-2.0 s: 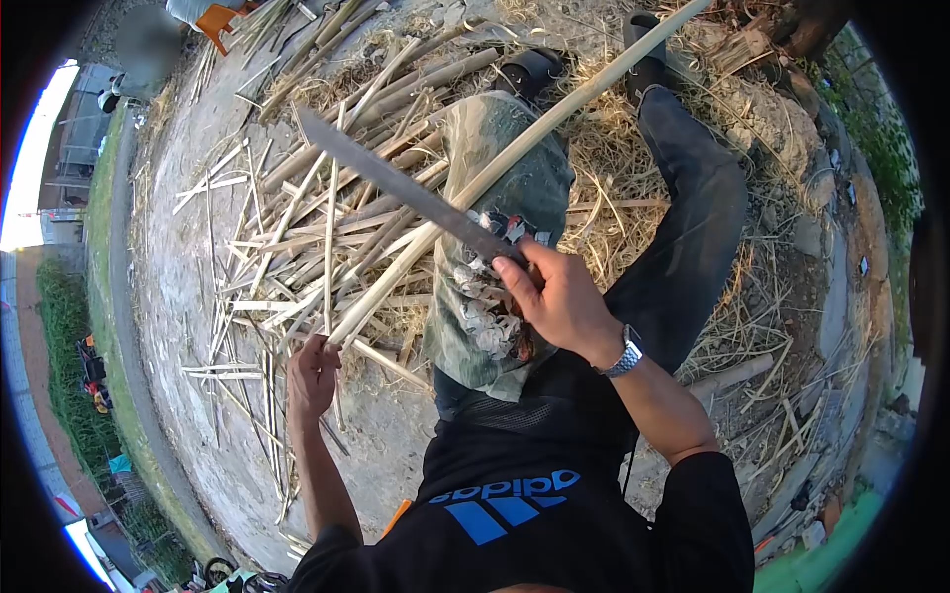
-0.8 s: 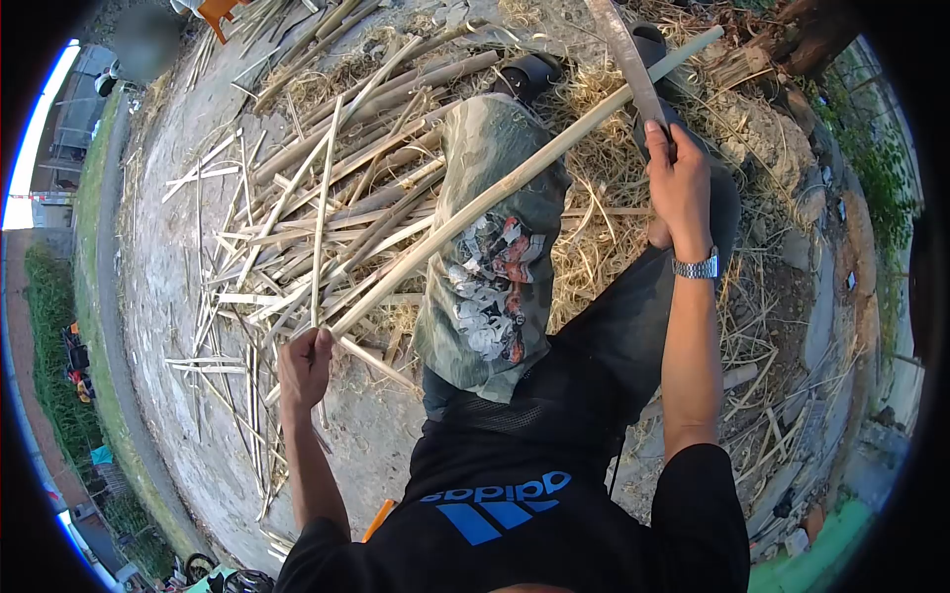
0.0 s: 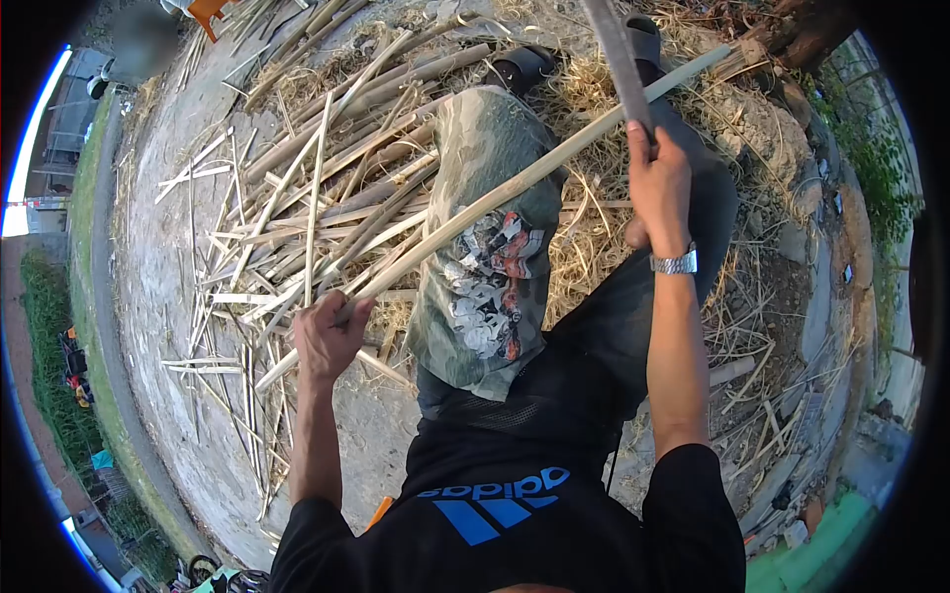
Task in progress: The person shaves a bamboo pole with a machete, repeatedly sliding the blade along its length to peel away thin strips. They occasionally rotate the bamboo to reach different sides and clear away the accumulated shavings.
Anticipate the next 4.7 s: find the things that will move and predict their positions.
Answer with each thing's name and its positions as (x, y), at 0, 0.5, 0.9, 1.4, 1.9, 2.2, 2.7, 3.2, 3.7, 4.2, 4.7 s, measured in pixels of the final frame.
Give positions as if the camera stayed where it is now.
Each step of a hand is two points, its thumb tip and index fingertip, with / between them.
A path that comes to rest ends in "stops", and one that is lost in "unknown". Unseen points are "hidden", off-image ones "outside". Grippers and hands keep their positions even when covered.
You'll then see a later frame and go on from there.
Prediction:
long machete: (628, 86) (528, 115) (571, 100) (564, 88) (535, 89) (487, 114) (481, 120) (489, 123) (497, 107) (571, 103) (516, 106)
long pale bamboo strip: (494, 199) (504, 196) (492, 182) (462, 171) (466, 179) (471, 179) (468, 178) (476, 182) (497, 175) (509, 179) (511, 170)
left hand: (371, 294)/(340, 319) (397, 282)/(365, 311) (393, 267)/(365, 300) (389, 250)/(361, 281) (389, 258)/(359, 291) (404, 260)/(374, 295) (428, 239)/(396, 278) (413, 263)/(394, 260) (353, 269)/(349, 284) (396, 266)/(384, 288) (410, 259)/(407, 274)
right hand: (631, 120)/(640, 148) (562, 177)/(573, 194) (586, 138)/(597, 159) (569, 111)/(587, 140) (556, 125)/(573, 150) (533, 164)/(552, 187) (520, 182)/(543, 201) (531, 184)/(551, 206) (539, 174)/(550, 189) (564, 157)/(573, 188) (555, 179)/(560, 208)

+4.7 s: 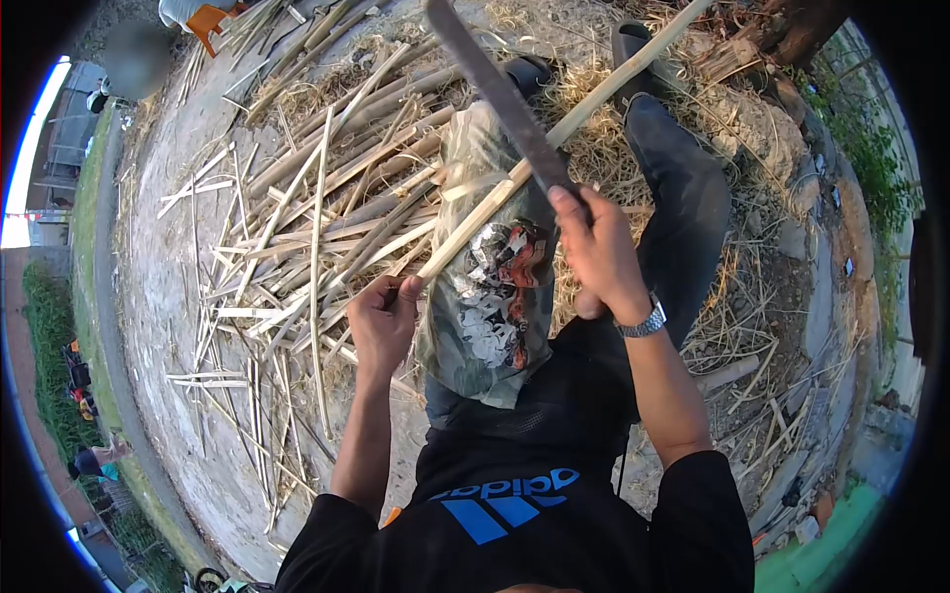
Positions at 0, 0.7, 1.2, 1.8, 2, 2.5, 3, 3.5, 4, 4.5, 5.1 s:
long machete: (515, 119) (504, 129) (518, 135) (544, 108) (547, 101) (465, 145) (531, 112) (460, 167) (573, 116) (556, 129) (591, 124)
long pale bamboo strip: (512, 181) (512, 194) (525, 202) (510, 156) (505, 158) (507, 173) (508, 172) (512, 168) (502, 177) stops
left hand: (416, 271)/(413, 286) (443, 273)/(436, 282) (408, 295)/(394, 309) (384, 257)/(373, 277) (383, 246)/(381, 272) (414, 254)/(417, 279) (417, 255)/(419, 282) (414, 258)/(424, 282) (388, 290)/(397, 318) (360, 293)/(359, 301) (321, 306)/(317, 320)
right hand: (555, 189)/(561, 217) (537, 222)/(538, 249) (567, 209)/(582, 229) (588, 164)/(609, 188) (583, 157)/(610, 185) (536, 192)/(563, 212) (557, 158)/(579, 185) (524, 216)/(553, 239) (592, 187)/(591, 208) (586, 195)/(593, 214) (632, 181)/(638, 180)

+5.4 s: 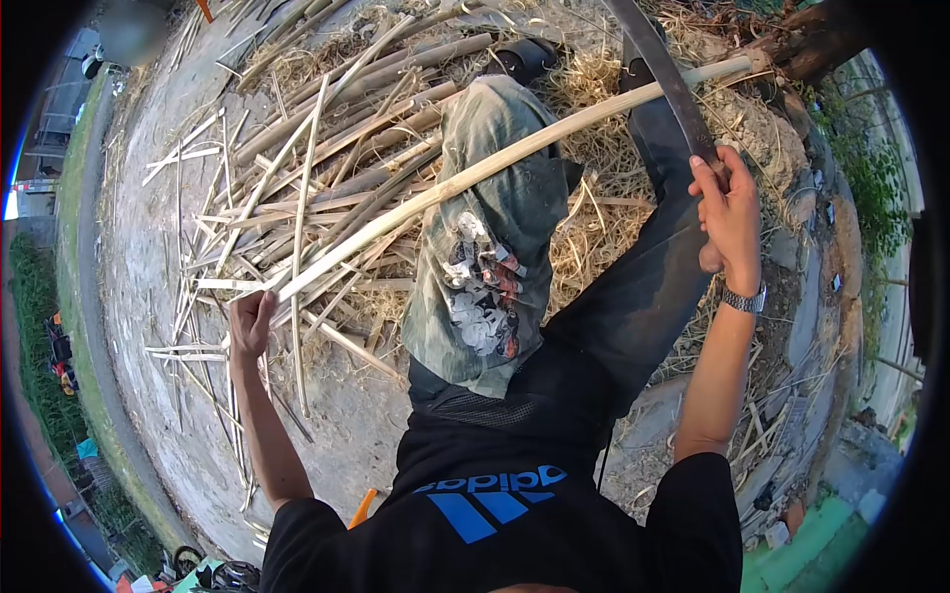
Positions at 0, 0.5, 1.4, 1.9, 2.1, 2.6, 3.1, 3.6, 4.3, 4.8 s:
long machete: (680, 101) (633, 104) (640, 85) (651, 88) (564, 99) (575, 88) (643, 77) (579, 70) (540, 85) (543, 92)
long pale bamboo strip: (490, 165) (487, 168) (495, 158) (500, 157) (498, 162) (492, 158) (502, 149) (513, 144) (522, 138) (537, 146)
left hand: (269, 287)/(265, 311) (266, 266)/(262, 287) (327, 253)/(315, 287) (343, 244)/(332, 275) (347, 244)/(339, 270) (364, 238)/(354, 267) (383, 220)/(368, 263) (438, 179)/(415, 199) (462, 155)/(440, 193) (465, 189)/(452, 206)
right hand: (693, 158)/(699, 160) (638, 145)/(651, 160) (639, 116)/(651, 138) (641, 108)/(647, 130) (582, 145)/(598, 166) (598, 139)/(611, 157) (642, 116)/(646, 139) (584, 115)/(596, 134) (552, 135)/(561, 155) (567, 145)/(560, 179)

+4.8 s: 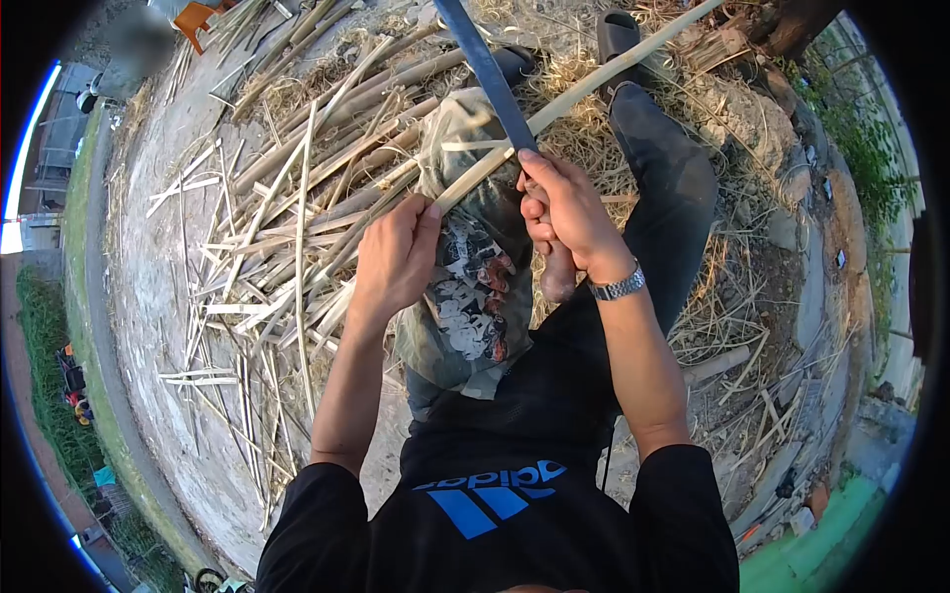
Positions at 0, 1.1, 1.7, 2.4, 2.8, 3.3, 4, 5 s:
long machete: (502, 101) (498, 97) (532, 52) (533, 96) (649, 116) (550, 78) (413, 231) (666, 31)
long pale bamboo strip: (502, 153) (514, 151) (524, 108) (361, 136) (413, 192) (484, 157) (465, 190) (436, 214)
left hand: (436, 202)/(427, 219) (402, 240)/(394, 272) (425, 216)/(439, 257) (576, 259)/(578, 231) (402, 272)/(376, 231) (378, 272)/(366, 280) (386, 297)/(379, 308) (334, 355)/(331, 367)
right hand: (529, 149)/(529, 182) (529, 167)/(540, 190) (546, 141)/(561, 174) (530, 213)/(542, 198) (660, 210)/(670, 190) (618, 210)/(636, 209) (501, 284)/(528, 254) (667, 44)/(682, 99)

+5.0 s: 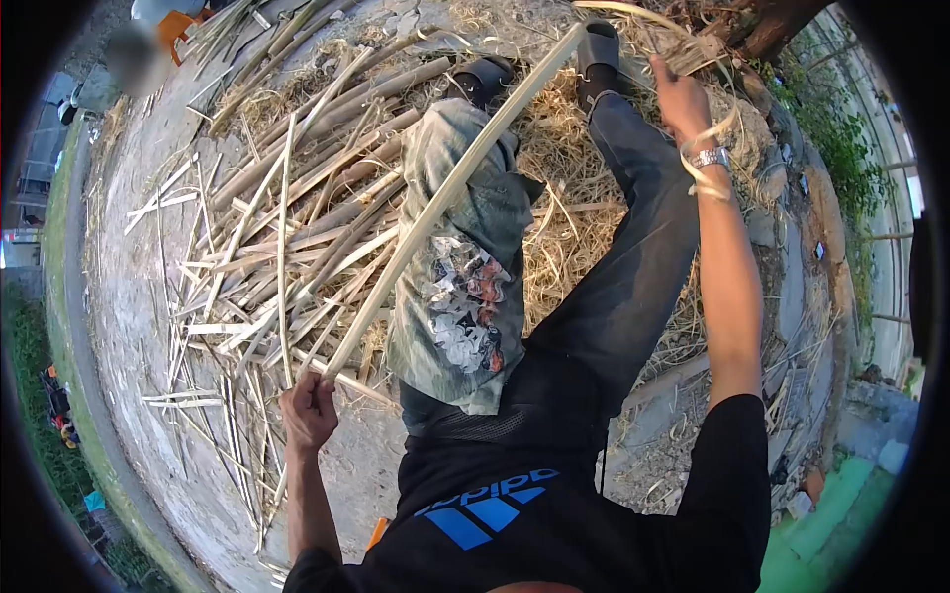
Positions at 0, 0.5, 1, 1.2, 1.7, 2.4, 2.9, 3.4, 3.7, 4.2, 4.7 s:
long machete: (650, 42) (571, 86) (519, 88) (406, 217) (438, 189) (568, 51) (663, 42) (440, 155) (429, 145) (520, 75) (643, 45)
long pale bamboo strip: (423, 227) (437, 223) (452, 242) (450, 244) (435, 263) (428, 256) (398, 253) (439, 234) (441, 237) (442, 239) (393, 246)
left hand: (326, 374)/(323, 386) (359, 331)/(353, 356) (391, 332)/(391, 362) (387, 333)/(377, 354) (357, 354)/(349, 368) (336, 374)/(329, 386) (312, 389)/(308, 404) (372, 332)/(373, 369) (380, 331)/(380, 366) (366, 353)/(365, 385) (307, 400)/(306, 427)
right hand: (651, 53)/(665, 106) (591, 151)/(591, 193) (538, 133)/(575, 171) (484, 265)/(528, 259) (516, 229)/(558, 231) (590, 85)/(623, 120) (669, 58)/(680, 111) (511, 217)/(547, 233) (497, 203)/(538, 210) (544, 107)/(583, 144) (649, 56)/(669, 100)

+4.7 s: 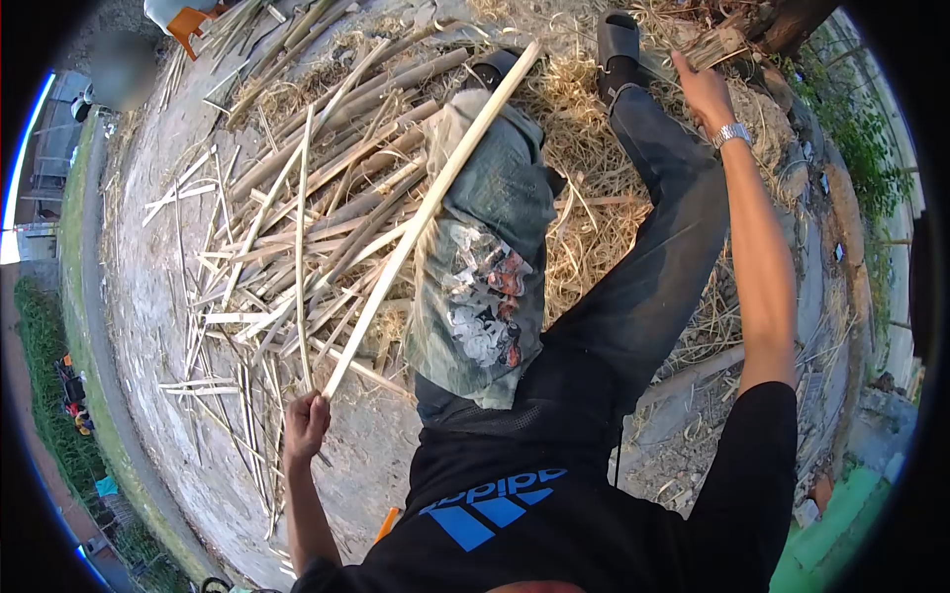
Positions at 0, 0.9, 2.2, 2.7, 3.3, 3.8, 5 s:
long machete: (663, 37) (414, 217) (623, 57) (476, 100) (641, 55) (643, 68) (598, 85)
long pale bamboo strip: (411, 237) (468, 212) (415, 245) (420, 248) (108, 298) (469, 189) (471, 194)
left hand: (322, 390)/(320, 417) (415, 306)/(410, 316) (363, 347)/(357, 356) (367, 338)/(357, 343) (58, 407)/(70, 387) (385, 231)/(409, 204) (348, 314)/(335, 328)
right hand: (669, 48)/(691, 94) (494, 256)/(537, 256) (643, 93)/(640, 144) (531, 155)/(568, 172) (605, 111)/(634, 155) (539, 152)/(546, 129) (625, 127)/(634, 151)

